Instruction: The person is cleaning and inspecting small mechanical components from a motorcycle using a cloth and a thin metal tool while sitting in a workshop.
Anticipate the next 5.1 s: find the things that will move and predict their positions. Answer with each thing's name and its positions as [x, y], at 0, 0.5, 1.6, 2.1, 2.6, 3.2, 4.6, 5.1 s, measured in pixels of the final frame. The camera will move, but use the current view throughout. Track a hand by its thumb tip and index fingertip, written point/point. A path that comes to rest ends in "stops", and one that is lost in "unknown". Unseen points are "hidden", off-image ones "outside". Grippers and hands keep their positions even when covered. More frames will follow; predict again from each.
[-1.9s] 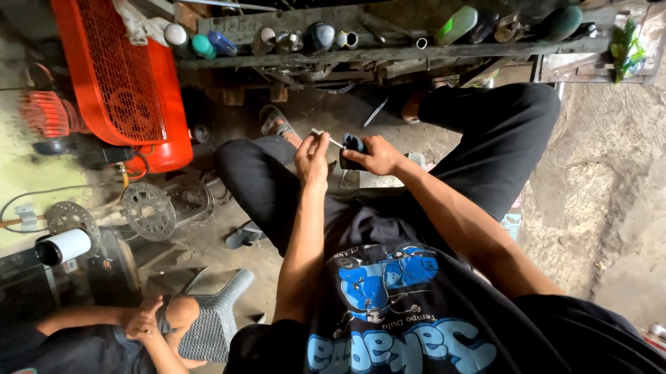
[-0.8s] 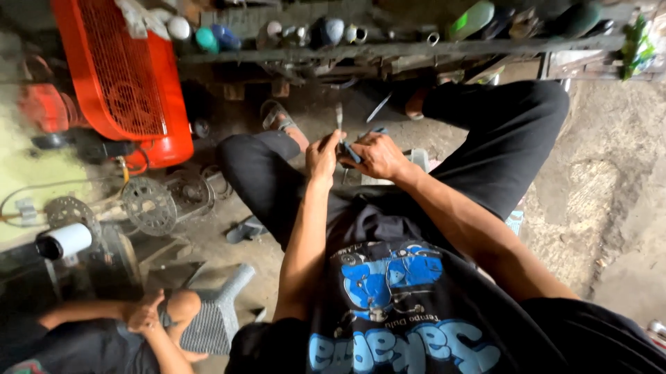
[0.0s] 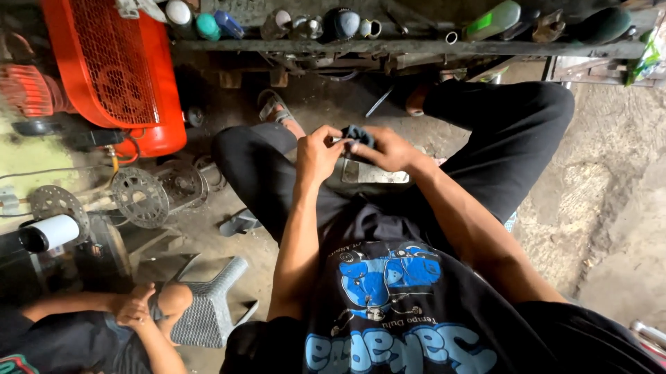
dark blue-grey cloth: [358, 140] [351, 142] [370, 161] [372, 166] [371, 171] [361, 150] [356, 172] [366, 167]
left hand: [347, 141]/[336, 136] [340, 133]/[333, 139] [345, 137]/[346, 128] [341, 136]/[346, 136] [339, 134]/[344, 129] [350, 132]/[348, 130] [323, 129]/[322, 127] [312, 126]/[316, 124]
right hand: [357, 144]/[357, 142] [344, 152]/[355, 148] [357, 151]/[360, 163] [358, 160]/[366, 168] [356, 158]/[362, 170] [351, 154]/[361, 155] [348, 174]/[354, 168] [366, 169]/[364, 162]

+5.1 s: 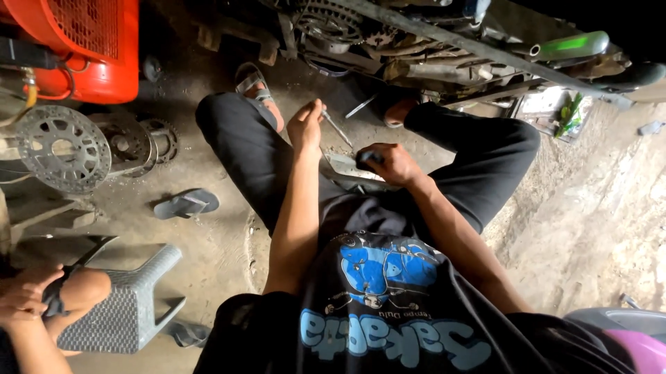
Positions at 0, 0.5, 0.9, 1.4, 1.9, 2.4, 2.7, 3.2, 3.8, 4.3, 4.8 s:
thin metal rod tool: [335, 127] [358, 128] [372, 116] [366, 117] [378, 133] [372, 132] [362, 131] [369, 134] [378, 142] [374, 129] [371, 127]
dark blue-grey cloth: [367, 159] [374, 153] [380, 145] [390, 124] [381, 151] [376, 143] [413, 126] [392, 127] [400, 127] [405, 122] [365, 153]
left hand: [320, 104]/[322, 104] [359, 113]/[361, 114] [367, 129]/[370, 127] [354, 133]/[360, 129] [364, 138]/[368, 132] [356, 137]/[354, 131] [353, 136]/[349, 129] [364, 138]/[362, 133] [363, 148]/[370, 148] [360, 145]/[366, 142] [351, 137]/[344, 134]
right hand: [368, 160]/[366, 154] [365, 150]/[365, 147] [369, 140]/[367, 138] [383, 121]/[390, 117] [395, 120]/[387, 122] [402, 115]/[389, 117] [429, 111]/[418, 109] [388, 122]/[398, 124] [390, 120]/[398, 123] [395, 118]/[398, 120] [385, 120]/[372, 126]

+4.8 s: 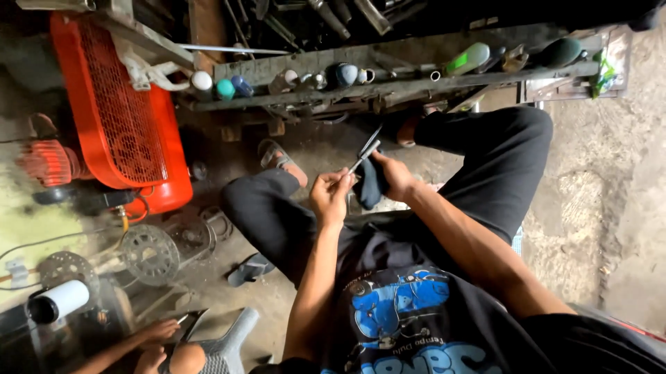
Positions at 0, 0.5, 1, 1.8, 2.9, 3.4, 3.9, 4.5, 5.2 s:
thin metal rod tool: [361, 160] [358, 162] [355, 162] [361, 165] [370, 165] [362, 160] [350, 163] [341, 167] [320, 170]
dark blue-grey cloth: [369, 182] [374, 176] [373, 159] [367, 180] [373, 165] [380, 151] [396, 132] [356, 162] [367, 180]
left hand: [345, 175]/[339, 174] [352, 178]/[354, 180] [347, 177]/[353, 183] [346, 179]/[350, 182] [352, 179]/[349, 174] [350, 178]/[347, 173] [344, 173]/[339, 171] [349, 166]/[347, 164] [300, 162]/[310, 164]
right hand: [377, 146]/[367, 155] [375, 152]/[371, 155] [363, 156]/[375, 148] [369, 142]/[360, 153] [392, 130]/[377, 138] [404, 122]/[384, 126] [412, 128]/[404, 112] [353, 183]/[354, 147] [362, 189]/[358, 182]

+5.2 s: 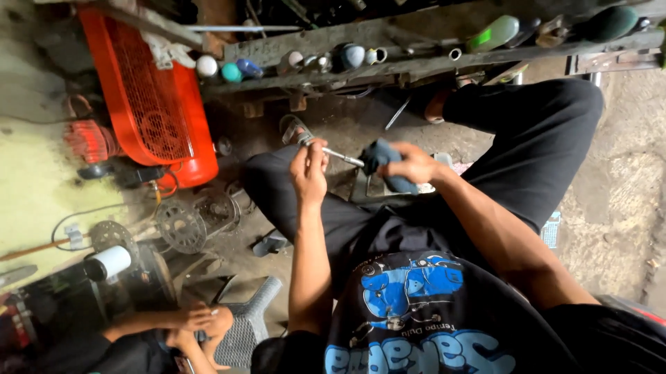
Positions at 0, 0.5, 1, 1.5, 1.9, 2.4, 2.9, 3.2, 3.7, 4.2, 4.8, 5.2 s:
thin metal rod tool: [335, 155] [360, 153] [365, 150] [377, 148] [374, 132] [395, 125] [385, 121] [397, 121] [395, 127] [406, 128] [402, 136] [397, 133]
dark blue-grey cloth: [385, 164] [387, 166] [384, 162] [405, 179] [406, 161] [423, 131] [407, 129] [419, 131] [422, 160] [423, 163] [423, 170] [418, 161]
left hand: [316, 147]/[325, 148] [360, 147]/[365, 147] [360, 144]/[369, 146] [372, 144]/[384, 140] [376, 134]/[385, 132] [395, 127]/[399, 121] [392, 122]/[391, 121] [396, 121]/[403, 115] [389, 118]/[392, 118] [401, 124]/[408, 121] [392, 120]/[396, 120] [388, 127]/[400, 121]
right hand: [380, 173]/[376, 166] [382, 161]/[366, 154] [376, 184]/[371, 140] [398, 159]/[382, 162] [392, 153]/[387, 142] [413, 139]/[411, 118] [404, 128]/[399, 110] [406, 134]/[403, 117] [418, 142]/[407, 147] [422, 141]/[406, 146] [420, 160]/[418, 149] [418, 144]/[391, 148]

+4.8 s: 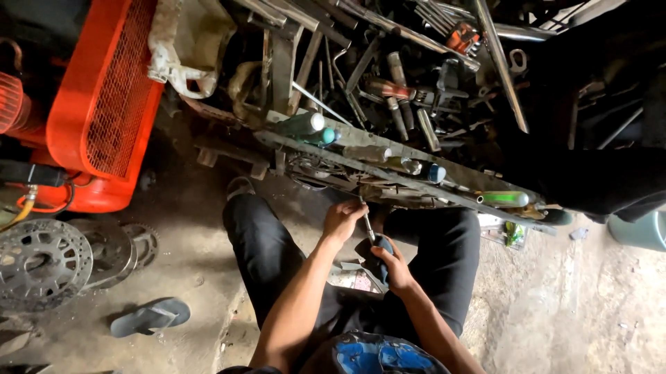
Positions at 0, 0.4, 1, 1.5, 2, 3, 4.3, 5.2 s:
thin metal rod tool: [367, 222] [376, 219] [358, 211] [351, 195] [368, 231] [360, 219] [352, 207] [350, 229]
dark blue-grey cloth: [375, 258] [393, 251] [368, 241] [369, 245] [390, 221] [371, 232] [392, 218] [391, 214]
left hand: [365, 206]/[366, 207] [373, 212]/[380, 211] [358, 198]/[356, 198] [356, 196]/[362, 200] [371, 236]/[368, 228] [365, 225]/[366, 220] [344, 217]/[346, 200] [343, 236]/[342, 233]
right hand: [376, 248]/[373, 237] [398, 236]/[373, 231] [365, 236]/[369, 221] [366, 238]/[373, 222] [399, 210]/[383, 206] [361, 236]/[365, 223] [387, 224]/[399, 197] [378, 212]/[402, 194]

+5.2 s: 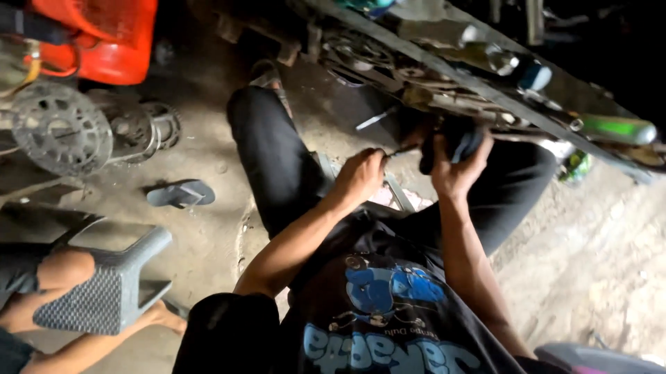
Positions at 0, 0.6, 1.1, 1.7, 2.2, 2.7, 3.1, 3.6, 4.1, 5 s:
thin metal rod tool: [393, 155] [404, 159] [411, 163] [404, 154] [417, 164] [410, 158] [404, 168] [405, 154] [406, 179] [403, 145]
dark blue-grey cloth: [452, 142] [416, 163] [412, 170] [447, 156] [445, 163] [453, 162] [430, 163] [461, 157] [436, 175] [419, 164]
left hand: [384, 161]/[383, 158] [392, 159]/[390, 164] [402, 163]/[398, 163] [394, 157]/[390, 163] [404, 165]/[398, 170] [401, 162]/[399, 167] [404, 168]/[399, 167] [392, 159]/[383, 165] [397, 174]/[389, 179] [383, 148]/[380, 153]
right hand: [435, 138]/[472, 120] [430, 141]/[423, 137] [441, 152]/[415, 144] [472, 143]/[445, 132] [468, 146]/[448, 136] [482, 150]/[463, 137] [435, 149]/[445, 141] [453, 152]/[466, 141] [459, 152]/[438, 146] [431, 153]/[433, 134]

